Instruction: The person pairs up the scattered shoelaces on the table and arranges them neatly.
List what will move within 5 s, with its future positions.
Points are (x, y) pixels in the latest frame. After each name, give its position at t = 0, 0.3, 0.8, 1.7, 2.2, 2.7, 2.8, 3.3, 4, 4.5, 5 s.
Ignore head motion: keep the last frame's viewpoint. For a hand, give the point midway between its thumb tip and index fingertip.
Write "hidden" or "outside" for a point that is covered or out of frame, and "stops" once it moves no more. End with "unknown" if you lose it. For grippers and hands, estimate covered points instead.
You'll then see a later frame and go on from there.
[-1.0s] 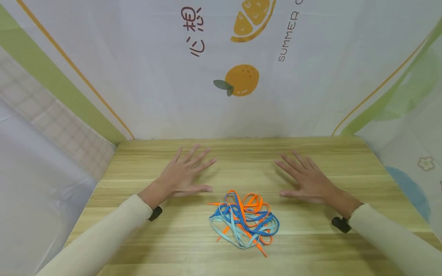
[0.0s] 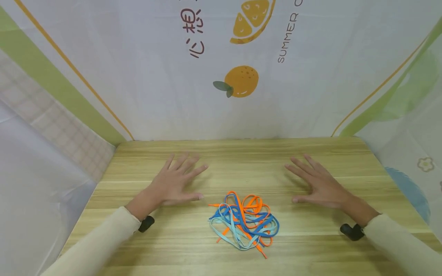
light blue shoelace: (231, 215) (231, 215) (231, 215) (237, 204) (239, 197) (241, 196) (242, 195) (246, 190) stops
left hand: (202, 181) (212, 189) (219, 204) (226, 198) (223, 199) (218, 200) (217, 199) (208, 193) (193, 189) (183, 188) (177, 187)
right hand: (285, 183) (275, 191) (254, 195) (231, 205) (237, 201) (251, 198) (254, 198) (269, 196) (286, 195) (293, 197) (301, 197)

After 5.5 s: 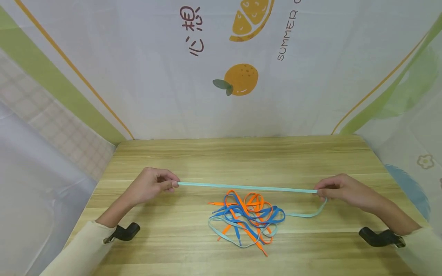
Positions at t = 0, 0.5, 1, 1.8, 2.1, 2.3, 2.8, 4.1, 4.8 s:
light blue shoelace: (251, 188) (252, 184) (254, 182) (257, 179) (257, 177) (258, 175) (255, 164) (248, 158) (247, 159)
left hand: (173, 185) (167, 183) (163, 182) (157, 179) (156, 178) (155, 176) (154, 167) (161, 156) (164, 158)
right hand: (314, 193) (329, 187) (340, 184) (354, 180) (357, 178) (356, 175) (349, 165) (328, 158) (325, 160)

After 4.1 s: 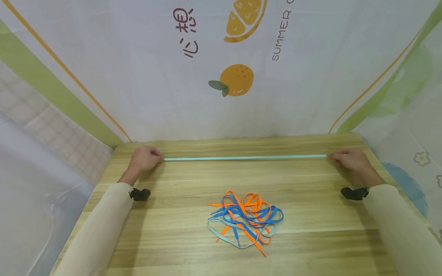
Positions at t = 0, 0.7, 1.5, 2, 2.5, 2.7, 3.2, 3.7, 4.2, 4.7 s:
left hand: (159, 158) (162, 160) (163, 159) (163, 159) (166, 150) (171, 151) (184, 163) (199, 175) (214, 202) (213, 221)
right hand: (326, 157) (322, 159) (320, 158) (320, 157) (318, 149) (314, 149) (299, 160) (280, 176) (261, 194) (249, 206)

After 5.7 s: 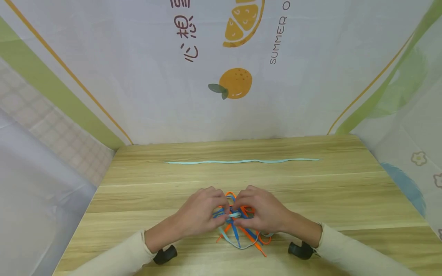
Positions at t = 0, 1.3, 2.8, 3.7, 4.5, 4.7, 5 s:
light blue shoelace: (227, 238) (232, 213) (241, 204) (246, 198) (252, 195) (254, 194) (257, 193)
left hand: (222, 217) (225, 221) (218, 219) (206, 215) (200, 213) stops
right hand: (230, 219) (245, 196) (279, 178) (295, 179) (311, 179) (314, 179) (320, 178)

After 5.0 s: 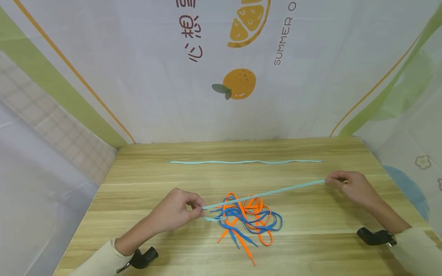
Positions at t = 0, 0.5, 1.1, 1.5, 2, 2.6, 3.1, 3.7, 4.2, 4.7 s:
light blue shoelace: (259, 194) (265, 193) (271, 193) (267, 191) (264, 188) (260, 185) (259, 180) (256, 173) (254, 167) (253, 163)
left hand: (199, 212) (199, 212) (198, 210) (189, 202) (175, 194) (165, 190) (160, 185) (157, 177) (157, 170) (158, 166)
right hand: (323, 180) (333, 179) (346, 180) (348, 183) (351, 183) (351, 182) (350, 177) (350, 171) (347, 165) (343, 160)

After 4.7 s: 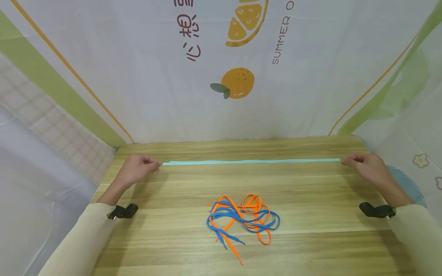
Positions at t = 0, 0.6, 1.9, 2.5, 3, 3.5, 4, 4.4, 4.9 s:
left hand: (157, 166) (158, 164) (164, 168) (165, 168) (166, 168) (166, 169) (165, 168) (162, 169) (157, 169)
right hand: (341, 159) (338, 156) (325, 158) (322, 158) (320, 158) (321, 158) (322, 159) (327, 159) (338, 162)

